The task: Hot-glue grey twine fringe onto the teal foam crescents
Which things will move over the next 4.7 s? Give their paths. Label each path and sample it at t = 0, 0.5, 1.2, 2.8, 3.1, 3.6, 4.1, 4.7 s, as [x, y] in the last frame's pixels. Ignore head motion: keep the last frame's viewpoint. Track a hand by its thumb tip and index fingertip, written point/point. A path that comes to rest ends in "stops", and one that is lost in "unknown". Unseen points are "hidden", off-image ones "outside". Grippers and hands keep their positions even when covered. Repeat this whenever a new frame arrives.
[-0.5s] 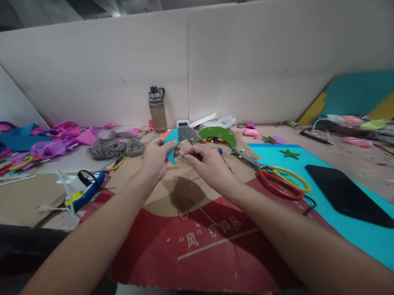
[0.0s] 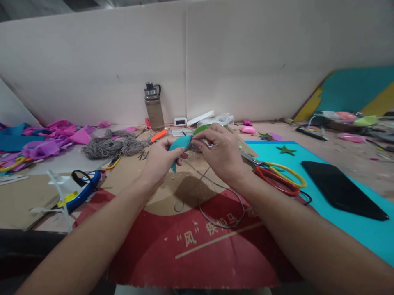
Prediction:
teal foam crescent partly wrapped in twine: [188, 142] [189, 142] [190, 144] [193, 149] [192, 147] [191, 143] [190, 146] [189, 147]
grey twine strand: [202, 177] [202, 179] [202, 177] [204, 184] [202, 186] stops
left hand: [186, 148]/[181, 148] [188, 151]/[184, 145] [188, 150]/[187, 145] [190, 154]/[189, 152] [190, 154]/[189, 152] [190, 151]/[184, 152] [188, 153]/[184, 153] [189, 154]/[181, 156]
right hand: [195, 140]/[194, 142] [196, 138]/[197, 139] [198, 134]/[198, 136] [195, 138]/[202, 144] [194, 141]/[200, 145] [193, 151]/[196, 152] [192, 135]/[194, 143] [195, 129]/[194, 147]

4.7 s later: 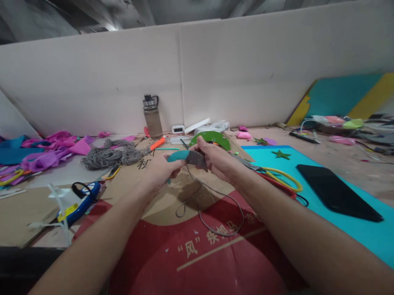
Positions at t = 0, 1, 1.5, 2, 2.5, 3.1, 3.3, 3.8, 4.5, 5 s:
teal foam crescent partly wrapped in twine: [188, 156] [191, 159] [191, 159] [190, 158] [187, 151] [180, 145] [180, 145] [185, 150] [189, 155] [188, 154]
grey twine strand: [199, 195] [199, 194] [199, 195] [198, 196] [199, 198] [198, 197] [199, 197] [198, 199] [199, 200] [199, 203]
left hand: [187, 163]/[180, 165] [194, 166]/[183, 169] [191, 166]/[180, 168] [190, 165]/[181, 168] [188, 158]/[182, 163] [183, 152]/[178, 157] [183, 152]/[179, 156] [188, 156]/[183, 162] [190, 163]/[183, 169] [190, 161]/[185, 167]
right hand: [192, 139]/[192, 155] [188, 154]/[199, 159] [188, 148]/[199, 157] [189, 144]/[195, 160] [197, 134]/[191, 154] [203, 129]/[192, 146] [192, 142]/[196, 153] [187, 152]/[192, 157] [188, 150]/[196, 156] [187, 154]/[194, 157]

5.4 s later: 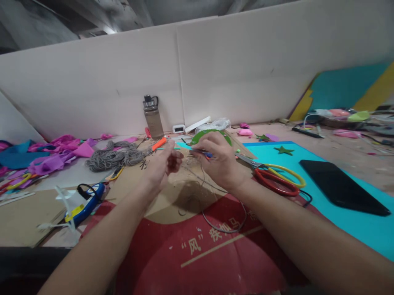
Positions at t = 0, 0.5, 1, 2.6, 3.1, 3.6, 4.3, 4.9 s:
teal foam crescent partly wrapped in twine: [190, 147] [180, 153] [184, 153] [178, 152] [154, 131] [166, 142] [182, 144] [187, 147]
blue hot glue gun: [209, 155] [209, 155] [209, 155] [209, 155] [209, 155] [209, 153] [212, 128] [214, 127]
grey twine strand: [203, 193] [201, 197] [201, 197] [209, 187] [195, 230] [185, 219] [187, 217] [188, 216]
left hand: [177, 141]/[180, 154] [183, 150]/[180, 155] [187, 159]/[183, 151] [177, 156]/[172, 162] [158, 138]/[154, 144] [170, 147]/[165, 151] [184, 150]/[178, 154] [185, 151]/[185, 155]
right hand: [194, 149]/[194, 152] [191, 146]/[188, 138] [188, 153]/[190, 154] [198, 157]/[204, 164] unknown

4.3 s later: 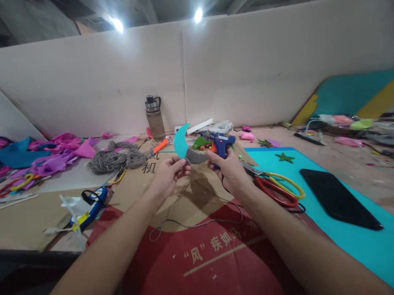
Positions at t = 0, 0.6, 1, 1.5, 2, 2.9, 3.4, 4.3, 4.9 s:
teal foam crescent partly wrapped in twine: [186, 153] [191, 156] [175, 149] [172, 148] [172, 148] [172, 149] [174, 149] [176, 149] [177, 150]
blue hot glue gun: [219, 143] [220, 141] [215, 141] [206, 151] [204, 151] [204, 151] [205, 151] [208, 148] [211, 147]
left hand: [188, 160]/[182, 163] [190, 160]/[189, 164] [176, 153]/[176, 160] [172, 152]/[175, 159] [173, 151]/[174, 160] [173, 152]/[174, 160] [173, 153]/[175, 160] stops
right hand: [205, 151]/[214, 146] [206, 152]/[213, 144] [210, 154]/[213, 148] [202, 162]/[202, 150] [201, 163]/[201, 151] [200, 164]/[201, 152] [203, 163]/[202, 152] [205, 160]/[203, 149] [207, 159]/[205, 147]

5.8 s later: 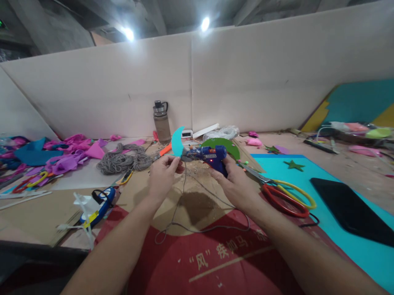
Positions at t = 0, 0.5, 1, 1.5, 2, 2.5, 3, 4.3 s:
teal foam crescent partly wrapped in twine: [182, 152] [185, 153] [184, 154] [184, 154] [181, 152] [181, 151] [182, 152] [200, 164]
grey twine strand: [197, 232] [197, 232] [197, 232] [197, 232] [196, 232] [197, 232] [196, 232] [217, 195]
left hand: [181, 156]/[181, 163] [183, 158]/[184, 165] [183, 158]/[183, 164] [183, 157]/[183, 164] [180, 155]/[181, 162] [180, 155]/[181, 162] [181, 156]/[181, 162] [200, 166]/[197, 174]
right hand: [210, 167]/[208, 157] [215, 163]/[213, 151] [213, 164]/[211, 151] [213, 165]/[212, 153] [210, 168]/[209, 156] [210, 168]/[208, 155] unknown

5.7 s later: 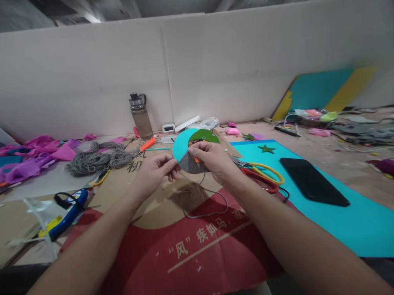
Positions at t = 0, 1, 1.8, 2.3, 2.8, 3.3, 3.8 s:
teal foam crescent partly wrapped in twine: [183, 157] [182, 158] [180, 161] [177, 163] stops
grey twine strand: [202, 180] [202, 180] [202, 187] [202, 187] stops
left hand: [179, 159]/[178, 170] [181, 161]/[176, 169] [181, 164]/[178, 156] [181, 166]/[179, 166] [178, 166]/[177, 166] [180, 170]/[179, 168] [182, 167]/[177, 170]
right hand: [188, 148]/[193, 156] [187, 147]/[193, 156] [182, 153]/[192, 162] [179, 157]/[187, 165] [179, 160]/[184, 165] [180, 163]/[189, 167] [183, 157]/[193, 163]

